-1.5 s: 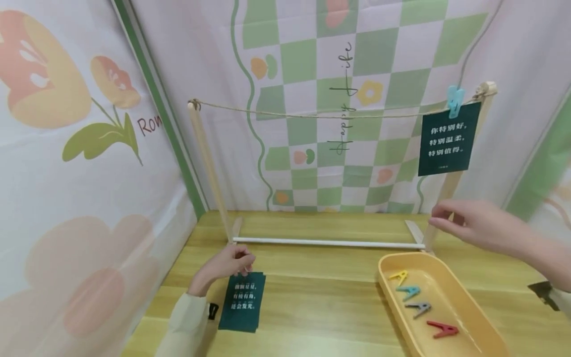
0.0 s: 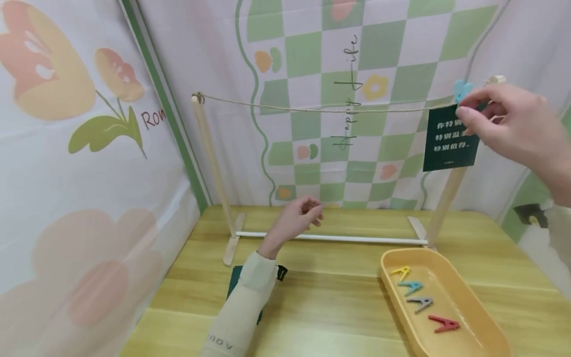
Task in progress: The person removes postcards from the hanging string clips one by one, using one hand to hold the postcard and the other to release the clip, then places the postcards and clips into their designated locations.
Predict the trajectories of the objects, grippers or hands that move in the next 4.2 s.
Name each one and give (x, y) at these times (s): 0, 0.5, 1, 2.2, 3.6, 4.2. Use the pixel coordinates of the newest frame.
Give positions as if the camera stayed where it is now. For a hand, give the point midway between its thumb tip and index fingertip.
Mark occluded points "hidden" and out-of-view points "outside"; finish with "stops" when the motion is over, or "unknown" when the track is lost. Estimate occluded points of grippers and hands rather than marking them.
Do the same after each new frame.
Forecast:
left hand: (335, 207) (358, 196) (373, 180) (414, 165) (432, 166) (425, 168)
right hand: (475, 111) (474, 76) (473, 76) (467, 83) (472, 84) (476, 74)

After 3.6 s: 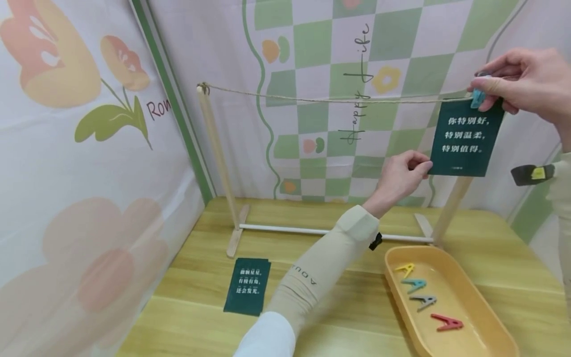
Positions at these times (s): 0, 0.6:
light blue clip: (478, 94) (483, 81)
right hand: (491, 78) (496, 66)

